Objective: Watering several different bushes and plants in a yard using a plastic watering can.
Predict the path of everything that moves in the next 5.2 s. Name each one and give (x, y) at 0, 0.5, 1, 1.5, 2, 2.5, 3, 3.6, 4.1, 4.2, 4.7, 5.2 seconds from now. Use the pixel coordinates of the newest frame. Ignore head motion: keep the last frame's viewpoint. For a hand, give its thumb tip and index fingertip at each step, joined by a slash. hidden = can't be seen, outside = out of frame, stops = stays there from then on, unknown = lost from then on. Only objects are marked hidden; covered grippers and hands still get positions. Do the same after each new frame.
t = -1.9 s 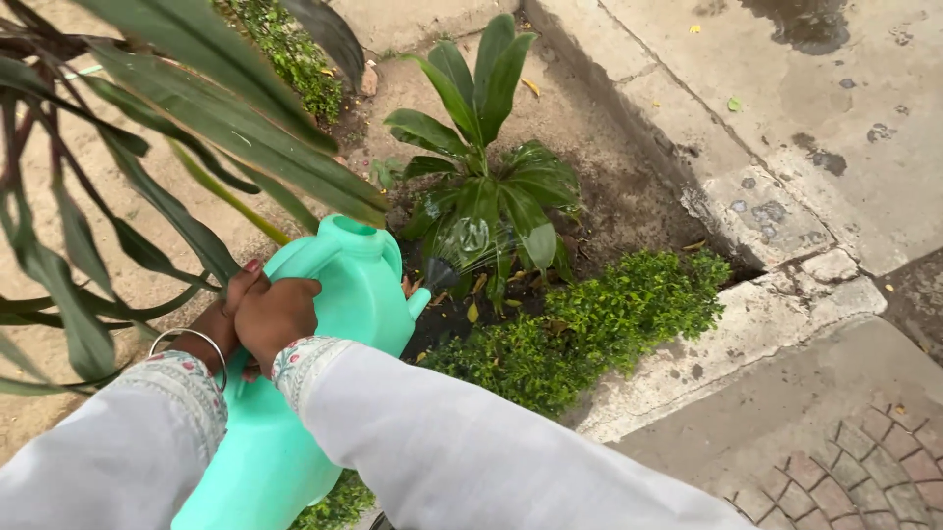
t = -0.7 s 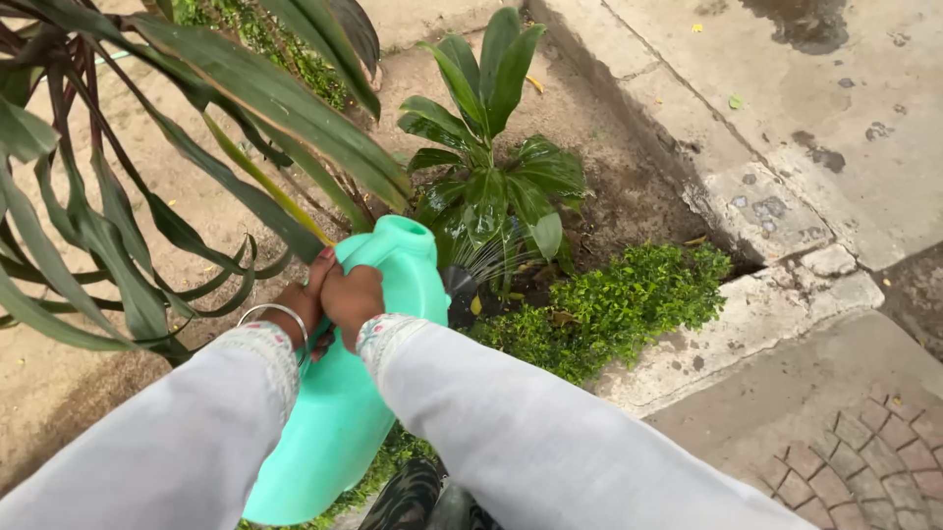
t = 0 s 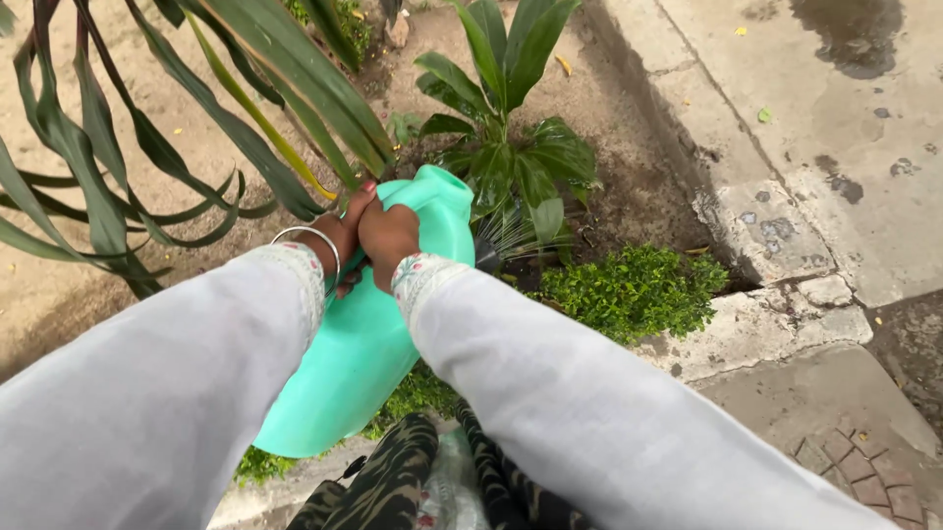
mint green plastic watering can: (368, 309) (361, 328) (322, 359) (229, 459) outside outside outside (103, 477) (25, 486) outside outside outside
left hand: (370, 177)/(366, 259) (364, 176)/(358, 255) (298, 189)/(319, 238) (122, 286)/(177, 328) outside/(29, 432) outside outside outside/(7, 403) outside outside outside outside
right hand: (373, 194)/(373, 220) (366, 196)/(366, 221) (308, 203)/(309, 241) (132, 306)/(163, 351) outside outside outside outside outside outside outside outside

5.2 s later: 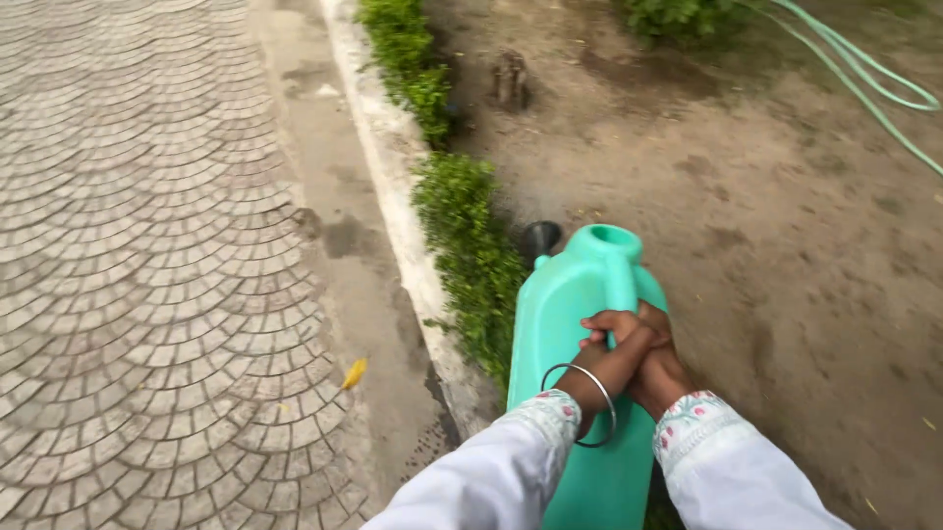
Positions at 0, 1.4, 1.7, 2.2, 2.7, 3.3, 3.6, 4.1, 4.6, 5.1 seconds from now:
mint green plastic watering can: (589, 380) (418, 188) (424, 138) (487, 105) (563, 61) (684, 35) (782, 49) (936, 138) outside outside
left hand: (657, 331)/(608, 342) (444, 161)/(441, 183) (437, 128)/(428, 145) (500, 98)/(504, 111) (576, 41)/(586, 61) (709, 12)/(696, 45) (783, 33)/(793, 51) (882, 103)/outside outside outside
right hand: (586, 323)/(594, 319) (440, 165)/(447, 168) (421, 106)/(435, 109) (512, 104)/(515, 101) (596, 48)/(594, 51) (734, 1)/(729, 7) (846, 38)/(834, 46) outside outside outside

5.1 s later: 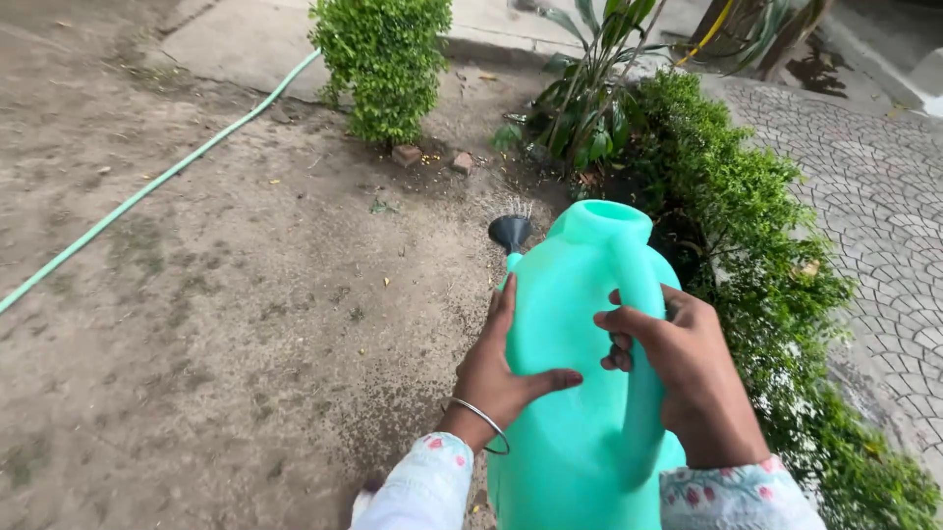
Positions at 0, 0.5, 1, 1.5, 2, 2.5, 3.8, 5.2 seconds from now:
mint green plastic watering can: (589, 375) (578, 249) (598, 144) (636, 67) (623, 36) (635, 15) (655, 14) (665, 28)
left hand: (583, 383)/(509, 273) (563, 246)/(519, 209) (530, 141)/(532, 148) (564, 70)/(566, 82) (567, 46)/(568, 68) (607, 42)/(594, 75) (626, 40)/(583, 71) (635, 54)/(599, 68)
right hand: (603, 317)/(609, 307) (597, 214)/(598, 211) (610, 57)/(612, 83) outside outside outside outside outside

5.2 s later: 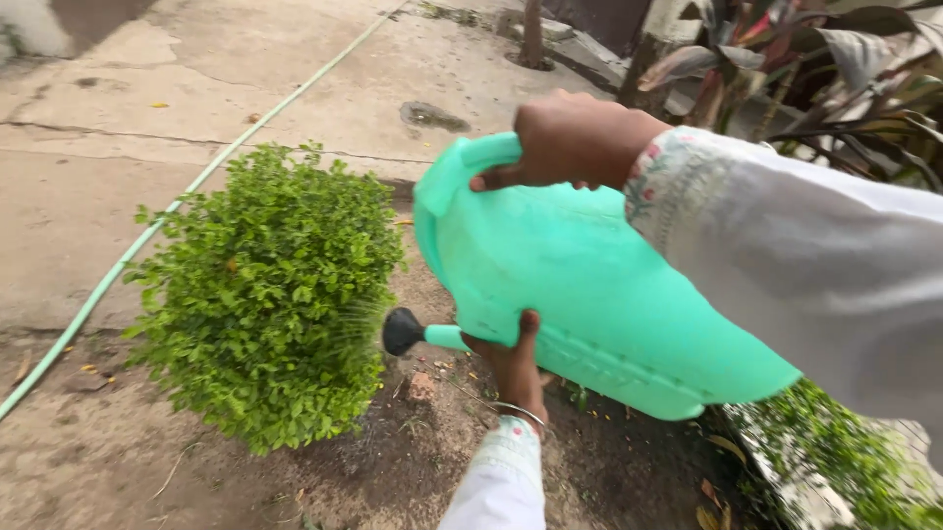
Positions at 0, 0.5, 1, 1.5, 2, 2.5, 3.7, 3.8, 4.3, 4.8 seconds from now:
mint green plastic watering can: (582, 280) (592, 275) (598, 279) (594, 273) (596, 280) (603, 285) (591, 290) (600, 293) stops
left hand: (538, 314)/(463, 307) (551, 311)/(467, 309) (552, 309)/(471, 312) (546, 303)/(466, 315) (546, 306)/(480, 298) (547, 322)/(482, 327) (534, 317)/(485, 328) (536, 317)/(481, 326) (529, 318)/(476, 328) (543, 327)/(488, 336)
right hand: (473, 189)/(554, 180) (515, 191)/(582, 168) (532, 194)/(586, 176) (532, 189)/(582, 168) (522, 194)/(577, 173) (511, 206)/(564, 179) (507, 214)/(550, 177) (505, 212)/(552, 180) (509, 214)/(570, 202) (512, 231)/(556, 192)

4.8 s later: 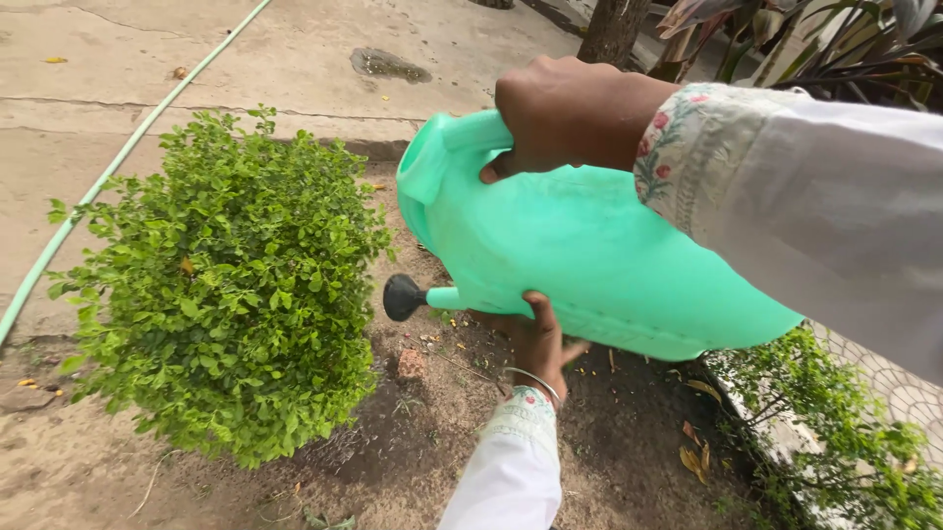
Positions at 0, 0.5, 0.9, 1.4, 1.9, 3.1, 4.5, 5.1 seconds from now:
mint green plastic watering can: (582, 243) (561, 241) (577, 243) (567, 244) (554, 254) (565, 265) (545, 265) (570, 280)
left hand: (526, 286)/(466, 302) (530, 291)/(460, 300) (545, 294)/(460, 301) (542, 289)/(460, 296) (536, 300)/(455, 295) (519, 306)/(451, 305) (509, 318)/(444, 314) (518, 317)/(449, 308)
right hand: (489, 188)/(531, 140) (500, 193)/(531, 147) (516, 196)/(547, 151) (516, 199)/(545, 154) (510, 205)/(539, 150) (488, 209)/(534, 178) (521, 191)/(516, 174) (552, 189)/(554, 187)

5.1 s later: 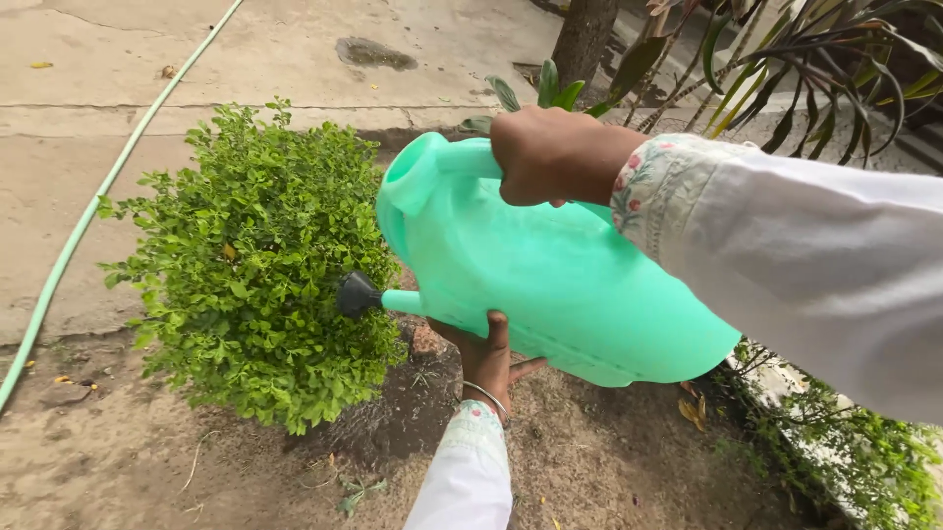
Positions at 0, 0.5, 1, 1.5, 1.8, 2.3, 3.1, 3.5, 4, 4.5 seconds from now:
mint green plastic watering can: (545, 272) (576, 285) (568, 318) (559, 341) (554, 360) (553, 371) (541, 371) (537, 382) (512, 386) (515, 378)
left hand: (495, 309)/(429, 301) (498, 309)/(451, 290) (439, 262)/(440, 261) (462, 285)/(445, 269) (469, 290)/(440, 276) (479, 292)/(430, 298) (471, 290)/(415, 285) (466, 296)/(414, 288) (458, 293)/(416, 280) (472, 283)/(453, 285)
right hand: (526, 184)/(528, 182) (543, 176)/(553, 178) (531, 203)/(544, 209) (522, 250)/(529, 254) (519, 269)/(530, 271) (520, 285)/(525, 286) (512, 282)/(518, 280) (508, 294)/(514, 295) (495, 303)/(493, 293) (477, 254)/(480, 276)

